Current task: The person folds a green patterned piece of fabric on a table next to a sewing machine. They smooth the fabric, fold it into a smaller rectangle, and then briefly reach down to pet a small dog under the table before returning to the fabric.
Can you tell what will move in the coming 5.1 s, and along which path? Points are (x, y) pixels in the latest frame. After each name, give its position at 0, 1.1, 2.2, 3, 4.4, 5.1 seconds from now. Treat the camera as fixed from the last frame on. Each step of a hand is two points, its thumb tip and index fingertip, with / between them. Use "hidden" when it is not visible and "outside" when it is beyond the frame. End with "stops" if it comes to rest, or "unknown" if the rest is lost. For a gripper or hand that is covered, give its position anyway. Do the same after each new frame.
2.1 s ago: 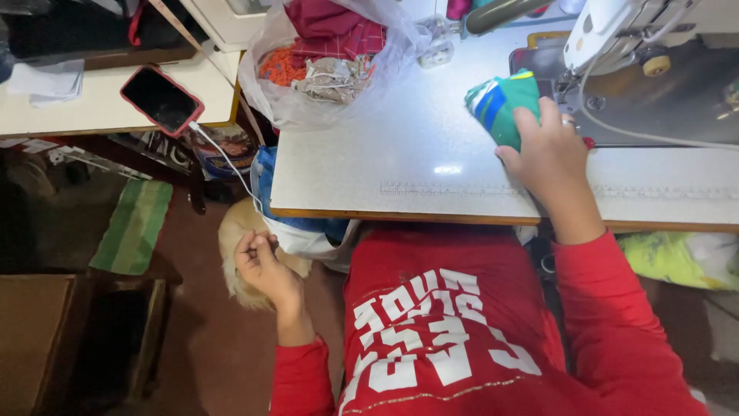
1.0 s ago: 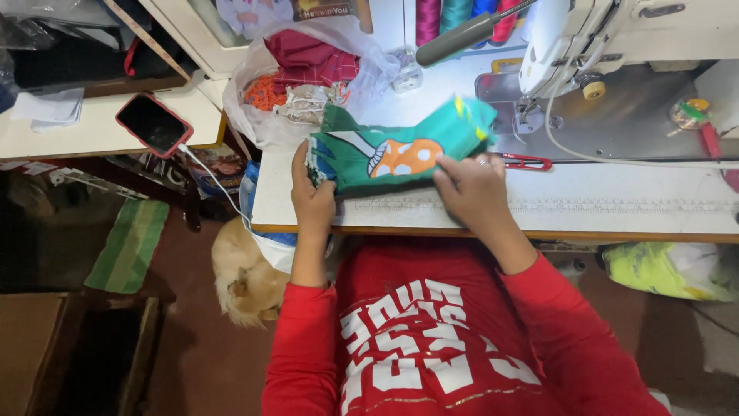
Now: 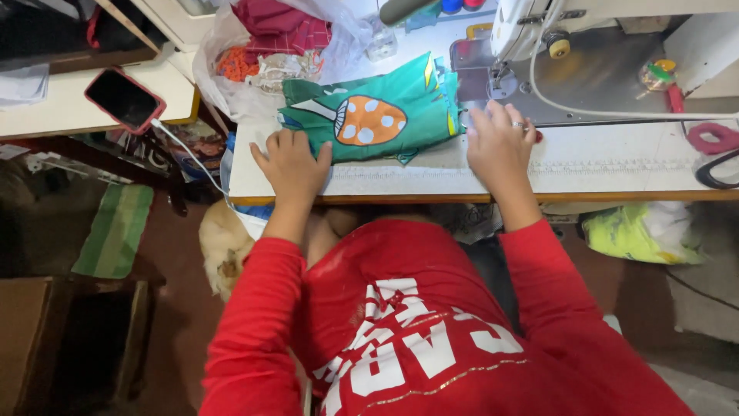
dark green fabric with mushroom and orange branch print: (369, 117) (347, 87) (331, 114) (334, 92) stops
green fabric strip with yellow leaf print: (406, 156) (406, 156) (406, 108) (391, 99) (382, 71) (387, 87)
left hand: (325, 145)/(305, 145) (321, 114)/(309, 113) (342, 164)/(336, 135) (383, 107)/(391, 78) (355, 80)/(338, 64) (367, 89)/(365, 87)
right hand: (472, 130)/(472, 115) (453, 139)/(457, 115) (423, 85)/(416, 75) (395, 96)/(405, 68) (413, 63)/(401, 50) (404, 80)/(395, 75)

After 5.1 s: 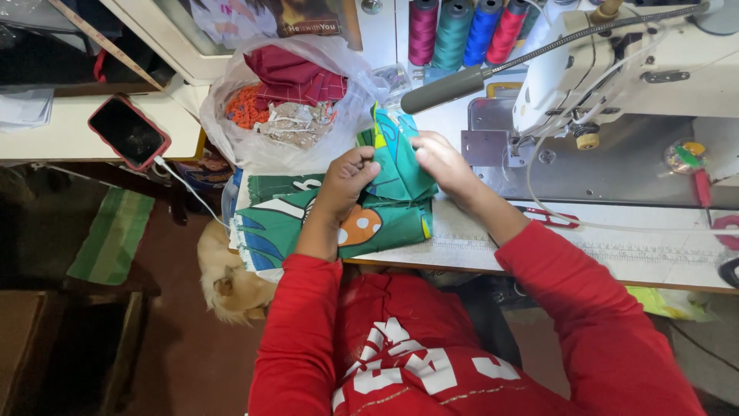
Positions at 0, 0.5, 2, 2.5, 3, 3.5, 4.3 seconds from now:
dark green fabric with mushroom and orange branch print: (344, 223) (344, 223) (344, 223) (367, 228) (341, 226) (359, 256) (386, 295)
green fabric strip with yellow leaf print: (398, 156) (363, 148) (397, 161) (624, 169) (642, 184) stops
left hand: (378, 161)/(376, 157) (266, 169)/(266, 148) (392, 188)/(392, 171) (395, 189)/(406, 177) (378, 204)/(371, 184) (394, 278)/(409, 279) (338, 255)/(306, 223)
right hand: (417, 151)/(407, 141) (468, 117)/(465, 114) (405, 177)/(392, 159) (648, 214)/(645, 168) (500, 229)/(498, 205) (424, 253)/(414, 224) (469, 233)/(449, 227)

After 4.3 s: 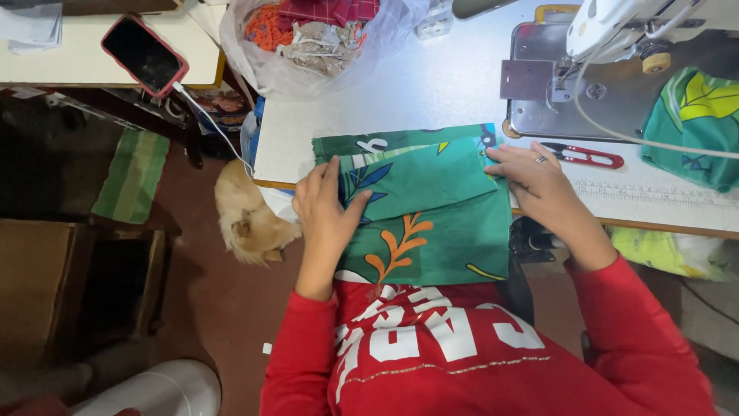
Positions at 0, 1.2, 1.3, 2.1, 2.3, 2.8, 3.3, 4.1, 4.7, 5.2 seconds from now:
dark green fabric with mushroom and orange branch print: (416, 237) (419, 209) (419, 209) (419, 209) (419, 209) (419, 209) (419, 209) (419, 209) (418, 217) (400, 248)
teal fabric with blue and yellow leaf print: (416, 173) (426, 106) (427, 101) (401, 112) (412, 104) (434, 107) (430, 97) (433, 114) (443, 104) (447, 106)
left hand: (367, 195)/(335, 160) (363, 120)/(354, 81) (367, 114)/(359, 71) (375, 102)/(369, 80) (369, 99)/(365, 74) (387, 109)/(386, 97) (377, 99)/(381, 90) (376, 115)/(367, 101) (364, 111)/(364, 94) (366, 239)/(362, 213)
right hand: (508, 177)/(487, 170) (492, 76)/(480, 48) (481, 50)/(480, 33) (420, 88)/(425, 77) (455, 67)/(446, 60) (400, 99)/(398, 70) (417, 76)/(423, 80) (461, 48)/(471, 51) (492, 22)/(495, 30) (484, 31)/(488, 40)

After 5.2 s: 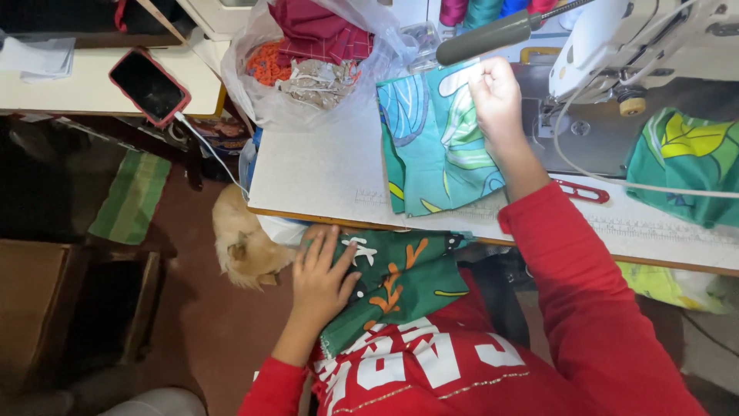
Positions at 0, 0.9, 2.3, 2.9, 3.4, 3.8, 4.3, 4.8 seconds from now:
dark green fabric with mushroom and orange branch print: (393, 280) (352, 290) (370, 296) stops
teal fabric with blue and yellow leaf print: (439, 141) (438, 143) (403, 116) (405, 175) (402, 191) (397, 179) (401, 180) (409, 176)
left hand: (359, 270)/(355, 243) (379, 286)/(377, 260) (290, 128)/(282, 106) (297, 203)/(313, 194) (366, 195)/(357, 161) (361, 193)/(350, 158) (366, 201)/(356, 159) (362, 207)/(355, 160)
right hand: (473, 72)/(477, 80) (473, 77)/(480, 80) (503, 56)/(510, 56) (528, 63)/(472, 94) (456, 121)/(432, 124) (437, 144)/(438, 133) (459, 130)/(457, 126) (476, 102)/(468, 77)

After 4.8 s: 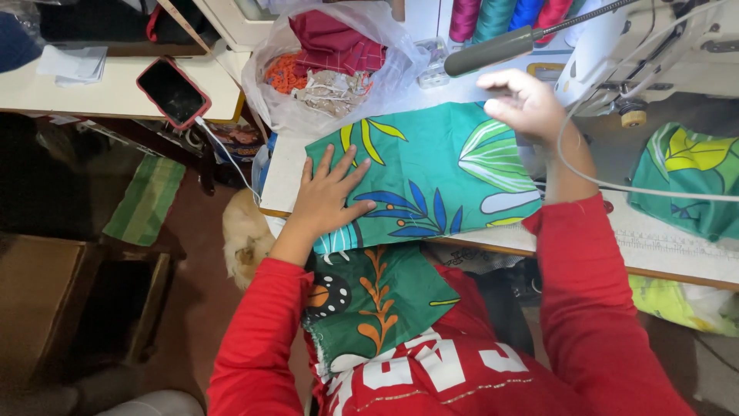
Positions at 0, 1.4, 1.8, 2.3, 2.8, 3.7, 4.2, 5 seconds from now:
teal fabric with blue and yellow leaf print: (421, 176) (400, 168) (430, 169) (433, 160) (436, 159) (435, 163) (430, 160) (412, 151)
left hand: (375, 204)/(369, 160) (301, 157)/(321, 142) (380, 140)/(381, 101) (393, 121)/(403, 82) (391, 124)/(407, 72) (387, 124)/(398, 69) (395, 130)/(400, 74) (396, 106)/(390, 55)
right hand: (487, 106)/(480, 82) (435, 195)/(435, 129) (461, 161)/(459, 125) (432, 113)/(437, 95) (428, 97)/(429, 85) (414, 130)/(430, 137) (398, 129)/(410, 135) (427, 105)/(429, 92)

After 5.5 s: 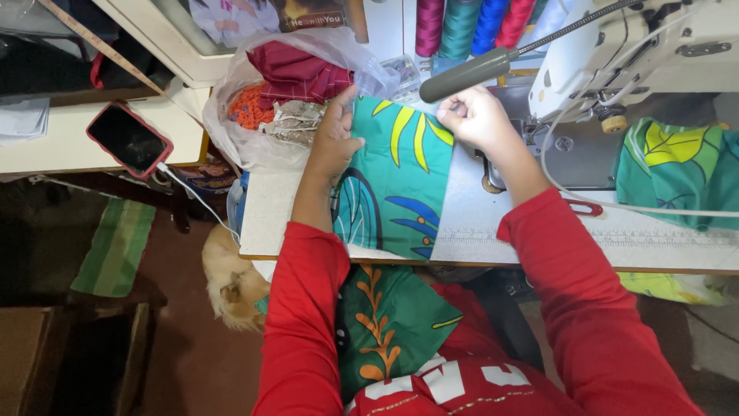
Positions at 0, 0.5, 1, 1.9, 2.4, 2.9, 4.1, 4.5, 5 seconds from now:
left hand: (363, 142)/(355, 83) (356, 146)/(355, 86) (353, 144)/(353, 85) (365, 153)/(360, 96) (357, 150)/(348, 92) (353, 143)/(363, 118) (362, 153)/(367, 116) (360, 152)/(363, 115) (359, 146)/(359, 105)
right hand: (439, 116)/(441, 110) (438, 119)/(438, 117) (439, 114)/(440, 118) (441, 111)/(445, 102) (397, 156)/(395, 126) (439, 118)/(438, 100) (407, 156)/(405, 140) (399, 172)/(401, 156) (408, 164)/(406, 143)

